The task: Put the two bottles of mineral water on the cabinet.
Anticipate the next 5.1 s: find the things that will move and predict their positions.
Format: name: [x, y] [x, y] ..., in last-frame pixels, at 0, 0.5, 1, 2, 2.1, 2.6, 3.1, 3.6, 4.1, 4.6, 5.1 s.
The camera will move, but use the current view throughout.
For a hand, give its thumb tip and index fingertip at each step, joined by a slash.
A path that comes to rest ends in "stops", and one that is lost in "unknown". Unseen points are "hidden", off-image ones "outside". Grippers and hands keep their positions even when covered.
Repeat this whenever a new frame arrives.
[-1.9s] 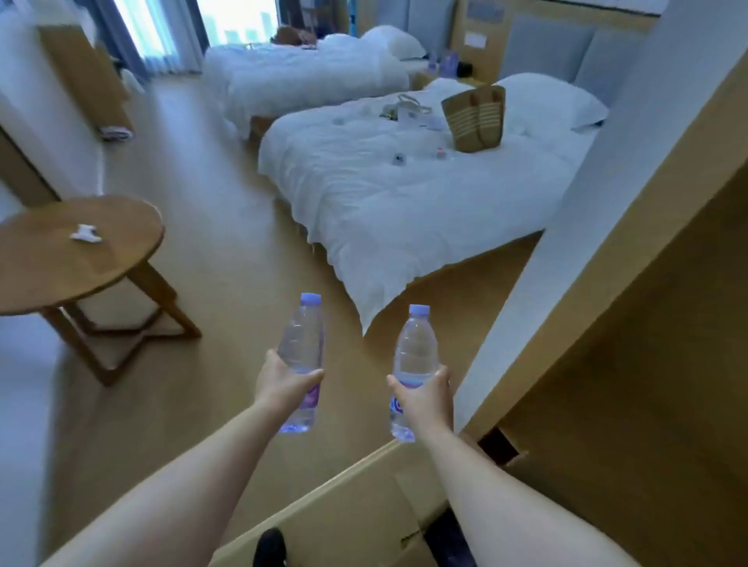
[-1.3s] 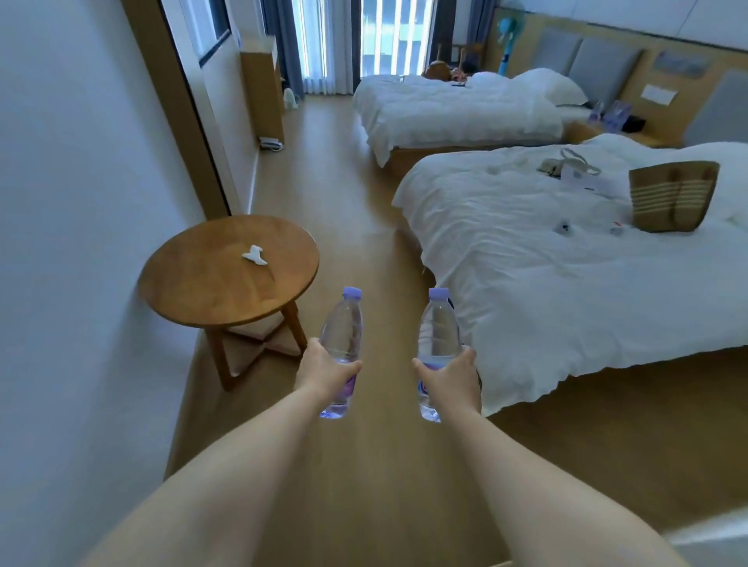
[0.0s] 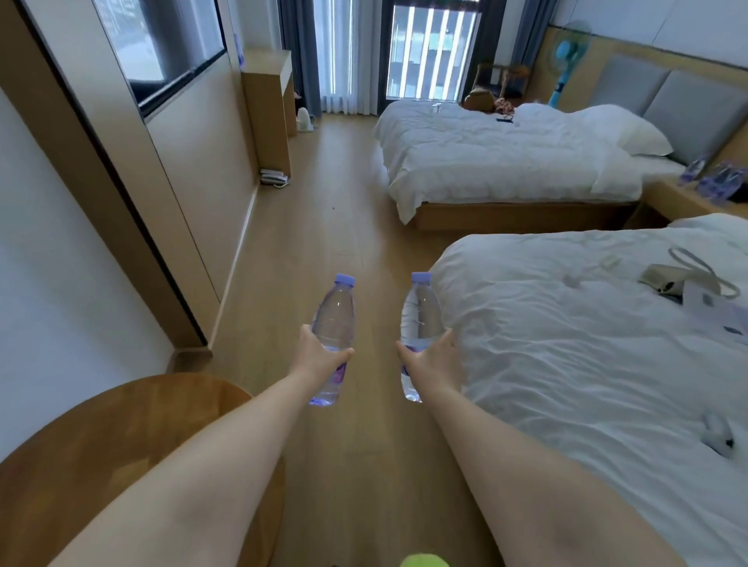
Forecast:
clear water bottle with blue cap: [332, 340] [336, 231] [313, 174] [312, 105] [313, 101] [304, 83] [313, 74] [305, 61] [277, 56] [262, 58] [250, 55]
clear water bottle with blue cap: [420, 337] [393, 234] [360, 167] [341, 100] [339, 96] [334, 81] [336, 71] [319, 59] [288, 51] [266, 55] [251, 55]
left hand: [353, 349]/[322, 332] [351, 234]/[329, 229] [326, 173]/[309, 176] [321, 105]/[309, 105] [321, 101]/[309, 101] [311, 82]/[301, 84] [318, 73]/[310, 75] [310, 60]/[303, 62] [281, 54]/[273, 56] [267, 56]/[258, 60] [255, 55]/[247, 54]
right hand: [397, 342]/[434, 337] [379, 235]/[404, 231] [349, 167]/[367, 166] [333, 100]/[346, 100] [331, 95]/[344, 96] [328, 80]/[339, 81] [331, 71]/[339, 72] [316, 60]/[322, 59] [287, 53]/[289, 51] [267, 55]/[263, 55] [254, 56]/[249, 56]

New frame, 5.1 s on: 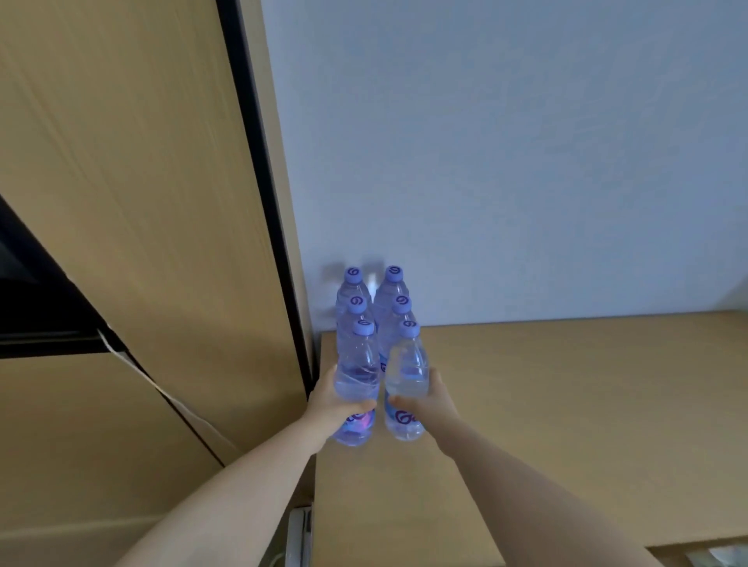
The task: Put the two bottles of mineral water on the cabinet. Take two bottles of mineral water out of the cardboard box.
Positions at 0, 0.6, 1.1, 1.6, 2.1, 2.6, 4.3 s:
left hand: [378, 403]/[366, 370] [378, 399]/[369, 373] [376, 405]/[368, 382] [379, 409]/[363, 370] [387, 390]/[365, 355] [382, 392]/[370, 355] outside
right hand: [389, 398]/[407, 376] [395, 403]/[409, 398] [384, 397]/[400, 388] [387, 403]/[410, 371] [389, 387]/[410, 369] [386, 382]/[409, 370] outside

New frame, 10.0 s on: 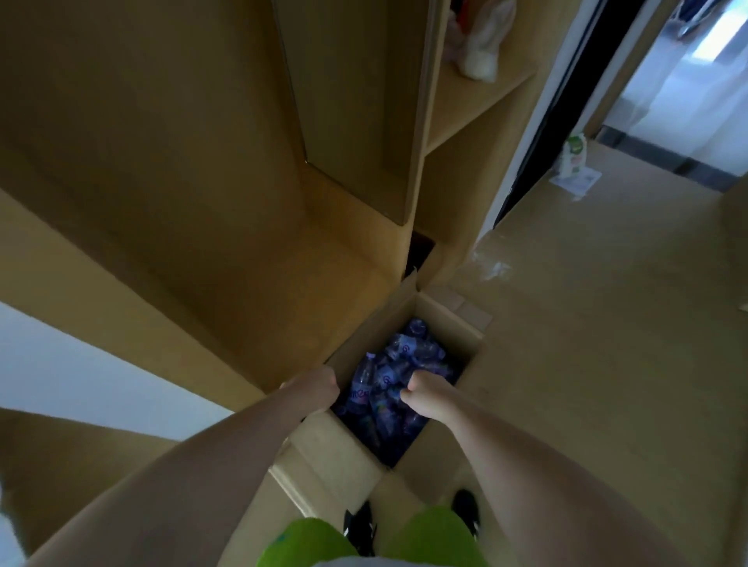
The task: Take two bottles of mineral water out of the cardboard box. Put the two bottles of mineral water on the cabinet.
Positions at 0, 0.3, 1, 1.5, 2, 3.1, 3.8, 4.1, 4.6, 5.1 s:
clear water bottle with blue cap: [362, 379] [362, 379] [362, 379] [361, 383] [372, 388] [371, 421] [377, 419] [378, 412] [369, 415] outside
clear water bottle with blue cap: hidden hidden hidden hidden hidden hidden [399, 390] [400, 387] [387, 386] [308, 519]
left hand: [327, 385]/[328, 397] [341, 375]/[341, 386] [364, 393]/[357, 395] [368, 409]/[359, 408] [374, 404]/[354, 400] [380, 411]/[372, 411] [386, 404]/[374, 414] [387, 397]/[377, 406] [383, 394]/[369, 401] [322, 565]/outside
right hand: [406, 390]/[418, 393] [414, 362]/[423, 362] [380, 374]/[383, 369] [366, 365]/[372, 362] [372, 365]/[370, 364] [388, 419]/[366, 418] [399, 394]/[399, 397] [400, 389]/[398, 392] [382, 397]/[384, 396] [308, 565]/[298, 498]

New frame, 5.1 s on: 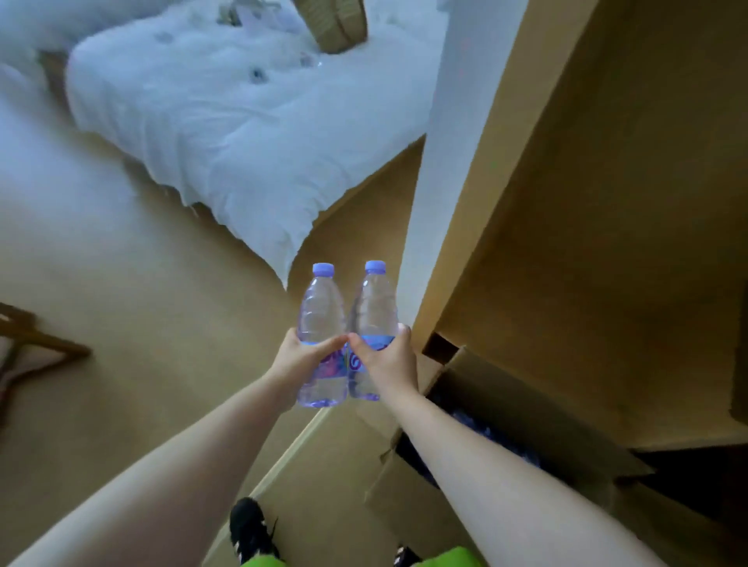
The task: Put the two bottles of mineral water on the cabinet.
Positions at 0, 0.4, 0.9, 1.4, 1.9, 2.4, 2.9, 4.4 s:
clear water bottle with blue cap: [323, 337] [21, 316] outside outside outside outside outside outside
clear water bottle with blue cap: [373, 332] [133, 272] outside outside outside outside outside outside
left hand: [348, 341]/[339, 335] [53, 310]/[18, 315] outside outside outside outside outside outside
right hand: [347, 332]/[385, 325] [93, 285]/[154, 260] outside outside outside outside outside outside

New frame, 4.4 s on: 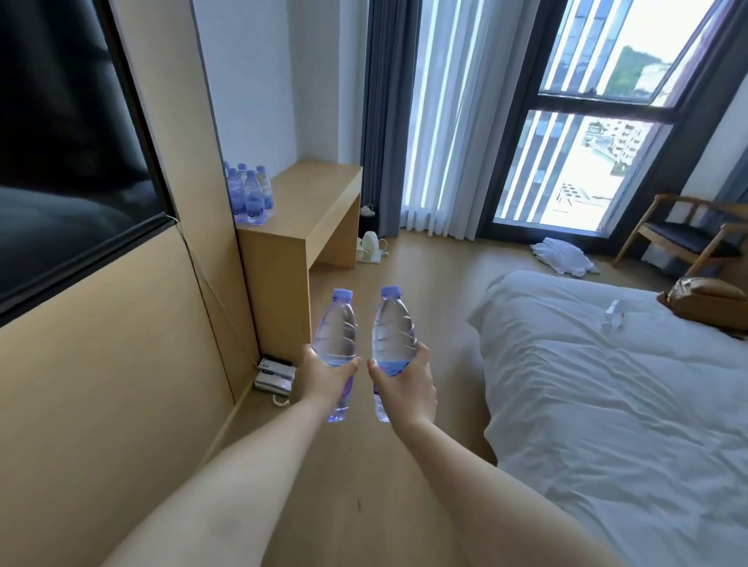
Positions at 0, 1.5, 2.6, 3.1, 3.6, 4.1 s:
clear water bottle with blue cap: [335, 354] [328, 175] [281, 171] [272, 172] [255, 170] [243, 172]
clear water bottle with blue cap: [393, 353] [351, 169] [291, 163] [283, 159] [266, 159] [253, 162]
left hand: [362, 354]/[325, 353] [333, 184]/[319, 188] [285, 181]/[271, 185] [277, 183]/[259, 184] [259, 185]/[251, 184] [248, 185]/[237, 189]
right hand: [369, 356]/[403, 342] [343, 184]/[352, 182] [287, 182]/[281, 181] [282, 180]/[275, 177] [264, 180]/[260, 177] [256, 183]/[248, 179]

